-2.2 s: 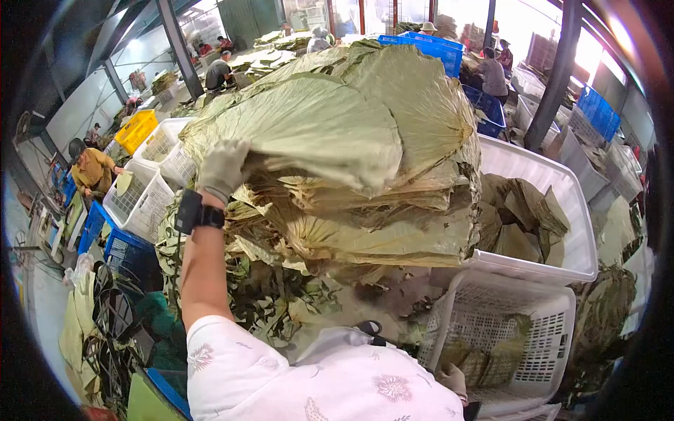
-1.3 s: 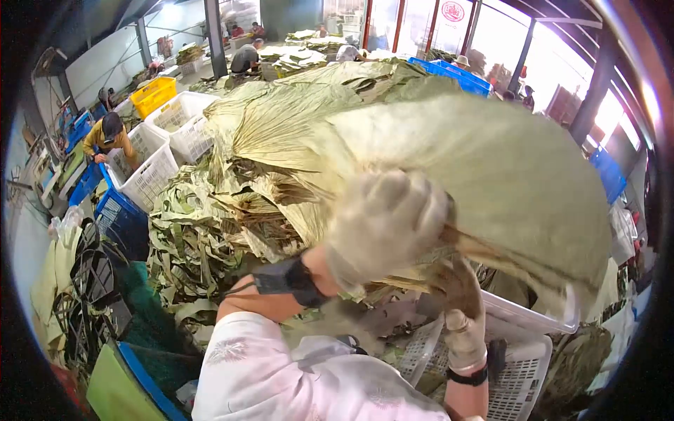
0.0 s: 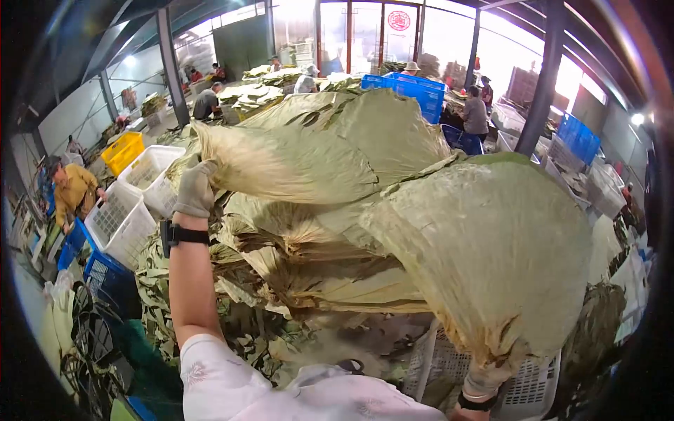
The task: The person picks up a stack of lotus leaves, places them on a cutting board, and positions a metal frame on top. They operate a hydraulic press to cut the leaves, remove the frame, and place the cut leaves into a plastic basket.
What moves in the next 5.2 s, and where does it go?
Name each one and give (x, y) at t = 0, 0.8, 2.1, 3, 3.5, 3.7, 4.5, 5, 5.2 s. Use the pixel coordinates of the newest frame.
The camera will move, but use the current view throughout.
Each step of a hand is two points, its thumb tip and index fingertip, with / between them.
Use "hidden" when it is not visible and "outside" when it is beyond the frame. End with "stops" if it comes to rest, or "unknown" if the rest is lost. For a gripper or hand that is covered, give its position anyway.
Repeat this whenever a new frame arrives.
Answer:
stack of lotus leaves: (484, 253) (560, 297) hidden hidden hidden hidden outside hidden hidden
left hand: (214, 158)/(215, 147) (525, 383)/(543, 356) (570, 387)/(587, 371) (557, 389)/(559, 393) outside unknown
right hand: (491, 344)/(511, 325) (528, 409)/(541, 401) unknown

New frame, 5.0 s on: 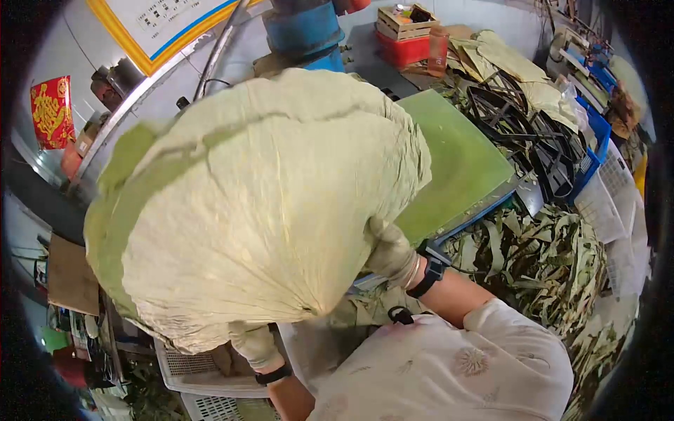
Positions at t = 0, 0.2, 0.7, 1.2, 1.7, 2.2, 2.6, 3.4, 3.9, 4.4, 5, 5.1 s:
stack of lotus leaves: (263, 205) (293, 203) (364, 234) (366, 191) (363, 185) (366, 188) (366, 192) (370, 197) stops
fan-shaped black metal cutting frame: hidden hidden hidden hidden hidden (506, 113) (490, 109) (359, 185) (327, 201) (356, 170) stops
fan-shaped black metal cutting frame: hidden hidden hidden hidden hidden hidden hidden hidden hidden (492, 112) (485, 99) (474, 100)
left hand: (240, 316)/(237, 300) (244, 314)/(245, 297) (313, 307)/(310, 291) (330, 242)/(325, 222) (434, 226)/(418, 207) (434, 220)/(419, 212) (425, 217)/(415, 210) (427, 225)/(415, 216) (429, 226)/(416, 215) (429, 219)/(416, 210) stops
right hand: (376, 221)/(346, 211) (389, 226)/(361, 216) (447, 213)/(435, 211) (443, 165)/(437, 167) (440, 166)/(438, 169) (502, 136)/(502, 136) (501, 122)/(501, 117) (387, 169)/(376, 162) (353, 185)/(344, 175) (491, 121)/(494, 116) (495, 114)/(494, 106) (486, 114)/(484, 104)

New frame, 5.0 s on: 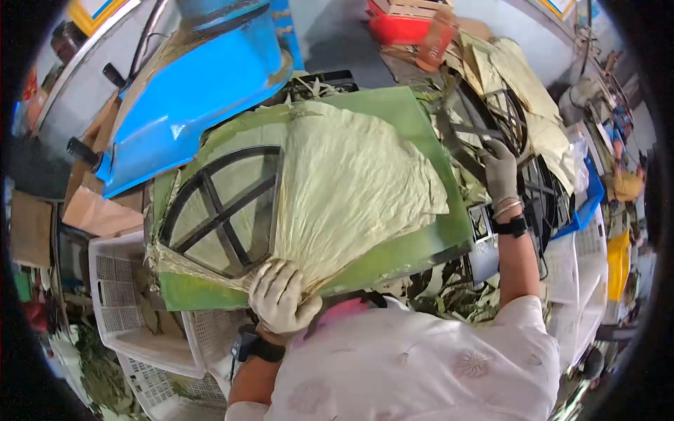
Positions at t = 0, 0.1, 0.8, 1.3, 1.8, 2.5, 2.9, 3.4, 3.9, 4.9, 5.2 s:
fan-shaped black metal cutting frame: (474, 126) (454, 129) (344, 178) (341, 183) (345, 178) (349, 178) (347, 180) (350, 180) (361, 174) (370, 163) (370, 163)
blue hydraulic press swing arm: (190, 105) (190, 105) (190, 105) (190, 105) (190, 105) (190, 105) (190, 105) (190, 105) (182, 122) (235, 182) (272, 194)
left hand: (313, 291)/(301, 274) (306, 297)/(295, 281) (265, 261)/(254, 255) (269, 244)/(259, 241) (270, 249)/(255, 230) (174, 263)/(155, 232) (175, 260)/(157, 235) (82, 202)/(79, 187) (71, 129)/(78, 129) (74, 256)/(73, 239) (125, 283)/(112, 264)
right hand: (480, 152)/(483, 140) (465, 157)/(467, 141) (353, 206)/(351, 186) (347, 206)/(345, 187) (340, 205)/(339, 188) (340, 203)/(339, 187) (340, 201)/(341, 189) (339, 202)/(340, 188) (344, 201)/(348, 188) (259, 362)/(231, 290) (410, 252)/(354, 246)

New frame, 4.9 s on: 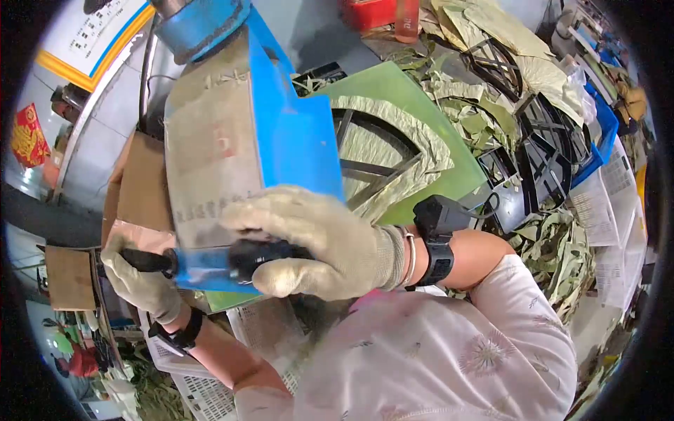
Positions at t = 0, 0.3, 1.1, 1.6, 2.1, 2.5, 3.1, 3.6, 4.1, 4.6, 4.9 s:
blue hydraulic press swing arm: (247, 168) (279, 173) (310, 164) (292, 160) (225, 187) (229, 191) (214, 183) (198, 137) stops
bunch of lotus leaf trimmings: hidden hidden hidden hidden hidden hidden hidden (291, 253) (297, 250) (365, 101) (527, 129)
left hand: (118, 253)/(116, 243) (163, 259)/(151, 245) (210, 264)/(219, 249) (152, 266)/(166, 257) (114, 225)/(122, 226) (124, 225)/(129, 215) (96, 194)/(115, 187) (171, 272)/(162, 265) (215, 263)/(218, 257) (292, 224)/(282, 206) (331, 224)/(323, 201)
right hand: (260, 277)/(240, 223) (362, 154)/(324, 166) (419, 113)/(393, 125) (359, 167)/(328, 163) (170, 271)/(166, 270) (165, 269)/(166, 271) (321, 277)/(304, 239) (321, 249)/(304, 229) (336, 239)/(310, 212) (443, 148)/(436, 143) (609, 192)/(591, 180)

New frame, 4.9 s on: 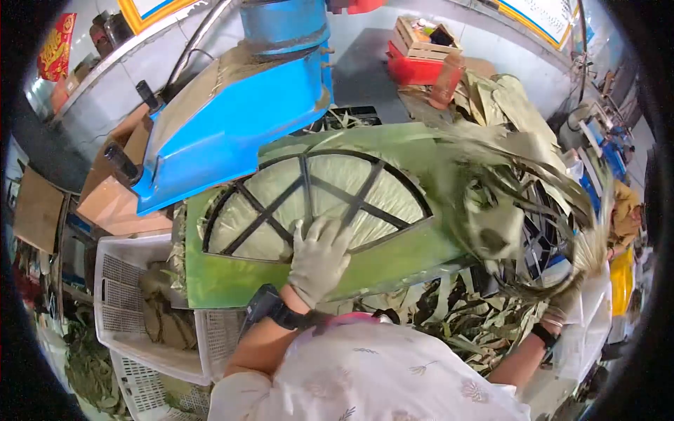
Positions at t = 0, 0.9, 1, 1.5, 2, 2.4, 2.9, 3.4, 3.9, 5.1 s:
fan-shaped black metal cutting frame: (261, 213) (261, 213) (261, 213) (261, 213) (261, 213) (261, 213) (297, 225) (267, 228) (265, 232) (483, 176)
fan-shaped black metal cutting frame: (361, 200) (361, 200) (361, 200) (361, 200) (372, 232) (383, 227) (479, 174) (469, 166) (469, 166) hidden
curved strips of leaf trimmings: hidden (334, 157) (336, 161) (532, 302) hidden hidden hidden hidden hidden hidden
left hand: (347, 255)/(346, 232) (351, 289)/(349, 271) (351, 289)/(349, 272) (351, 289)/(349, 269) (363, 293)/(354, 265) (380, 295)/(361, 262) (319, 274)/(288, 251) (316, 270)/(281, 245) (319, 285)/(279, 247) (339, 294)/(315, 264)
right hand: (581, 271)/(567, 261) (405, 183)/(401, 166) (413, 189)/(409, 176) (541, 329)/(548, 324) (391, 254)/(393, 241) (392, 249)/(391, 238) (479, 182)/(483, 179) (394, 165)/(394, 149) (288, 235)/(286, 226) (438, 176)/(442, 159)

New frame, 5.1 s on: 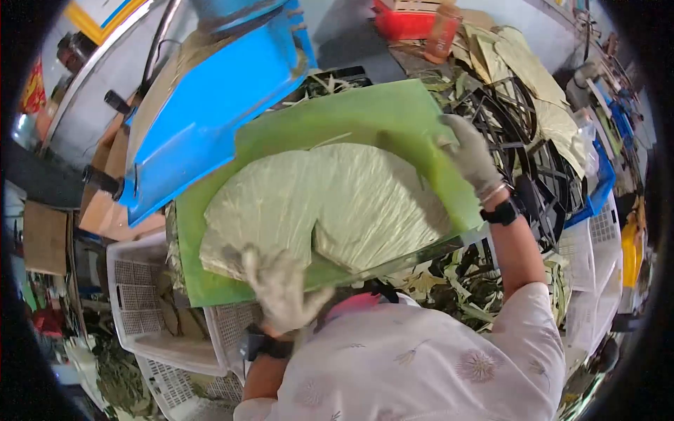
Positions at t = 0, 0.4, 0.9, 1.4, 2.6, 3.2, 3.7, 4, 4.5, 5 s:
stack of lotus leaves: (321, 210) (305, 221) (252, 214) (266, 242) (268, 229) (291, 220) (283, 225) (296, 251) (201, 279) (157, 358)
left hand: (334, 288)/(303, 259) (351, 280)/(347, 259) (253, 281)/(250, 261) (230, 319)/(236, 304) (263, 306)/(253, 283) (233, 280)/(238, 253) (272, 301)/(236, 266) (278, 329)/(247, 309) (223, 359)/(196, 329) (169, 389)/(163, 387)
right hand: (440, 141)/(444, 121) (384, 198)/(386, 167) (305, 183)/(296, 152) (249, 204)/(261, 174) (338, 269)/(317, 232) (353, 253)/(345, 252) (352, 278)/(334, 247) (355, 245)/(328, 243) (242, 314)/(226, 289) (172, 293)/(169, 267)

